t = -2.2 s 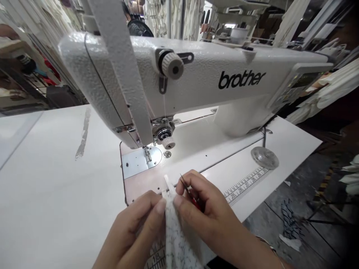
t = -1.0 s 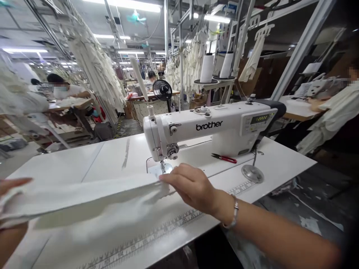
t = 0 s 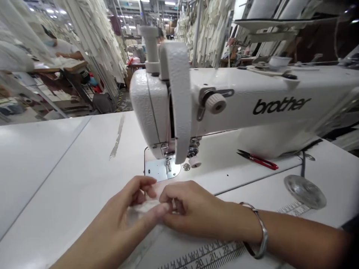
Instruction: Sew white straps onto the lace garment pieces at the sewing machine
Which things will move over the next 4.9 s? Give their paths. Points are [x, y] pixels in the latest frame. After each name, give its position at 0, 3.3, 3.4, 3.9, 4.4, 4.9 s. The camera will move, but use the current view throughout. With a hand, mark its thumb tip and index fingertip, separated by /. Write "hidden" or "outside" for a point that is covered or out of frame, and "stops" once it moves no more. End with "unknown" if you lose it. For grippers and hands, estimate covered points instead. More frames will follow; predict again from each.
white lace garment piece: [143, 217] [163, 169] [158, 171] [101, 184] [92, 187] [95, 186]
right hand: [159, 218]/[172, 214] [182, 176]/[177, 175] [182, 176]/[175, 173] [176, 173]/[174, 174] [178, 173]/[173, 173] [180, 178]/[168, 179]

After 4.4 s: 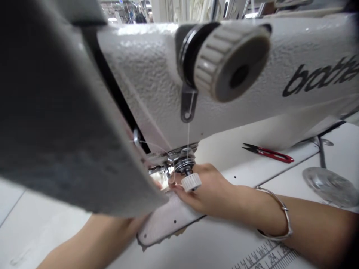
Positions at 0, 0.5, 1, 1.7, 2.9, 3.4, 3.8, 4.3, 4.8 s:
white lace garment piece: [56, 228] [59, 227] [66, 227] [72, 224] [69, 216] [71, 216] [71, 219] [67, 219] [66, 218]
left hand: [151, 201]/[153, 192] [154, 194]/[151, 196] [157, 196]/[161, 196] [156, 195]/[166, 190] [155, 196]/[162, 192] [155, 192]/[158, 190] [155, 193]/[157, 195] [154, 203]/[163, 192] [155, 199]/[161, 194]
right hand: [176, 186]/[169, 186] [178, 192]/[164, 193] [187, 197]/[168, 201] [180, 187]/[174, 186] [176, 190]/[175, 188] [177, 191]/[176, 194] [181, 192]/[164, 197] [180, 194]/[171, 195] [176, 192]/[168, 190]

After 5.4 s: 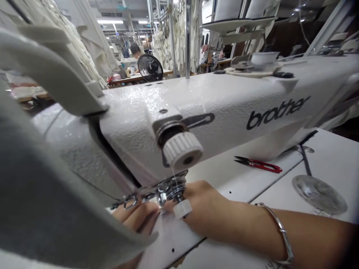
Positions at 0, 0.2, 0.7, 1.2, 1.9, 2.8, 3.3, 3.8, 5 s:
white lace garment piece: [72, 241] [76, 237] [85, 226] [85, 226] [84, 227] [80, 230] outside outside outside
left hand: [151, 219]/[156, 208] [149, 216]/[151, 206] [148, 213]/[153, 208] [149, 217]/[157, 209] [150, 210]/[153, 205] [150, 208]/[151, 210] [148, 207]/[144, 213] [152, 201]/[150, 206] [145, 208]/[147, 214]

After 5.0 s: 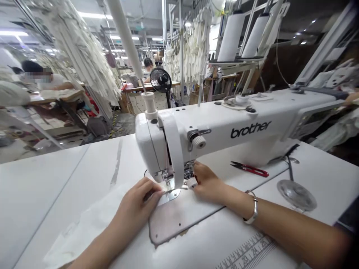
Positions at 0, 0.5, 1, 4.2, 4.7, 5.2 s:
white lace garment piece: [90, 224] outside hidden hidden hidden hidden
left hand: [161, 191]/[161, 197] outside outside unknown

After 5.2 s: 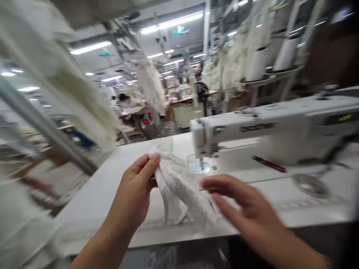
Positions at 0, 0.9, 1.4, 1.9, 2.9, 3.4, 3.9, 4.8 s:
white lace garment piece: [179, 187] [167, 164] [183, 185] [195, 185] [198, 178] [206, 191] [211, 191] [194, 180]
right hand: [219, 200]/[211, 186] [223, 183]/[208, 178] [210, 191]/[204, 189] [229, 197]/[214, 192] [227, 167]/[222, 172] [227, 207]/[217, 206] [228, 199]/[222, 189] [200, 178]/[203, 175]

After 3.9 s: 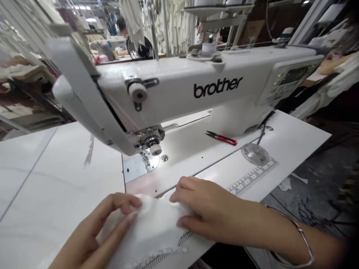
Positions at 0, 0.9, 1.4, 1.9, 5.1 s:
white lace garment piece: [151, 228] [126, 209] [139, 215] [139, 205] [145, 184]
right hand: [181, 219]/[172, 205] [137, 194]/[144, 184] [140, 194]/[144, 192] [135, 201]/[133, 181] [160, 196]/[154, 191]

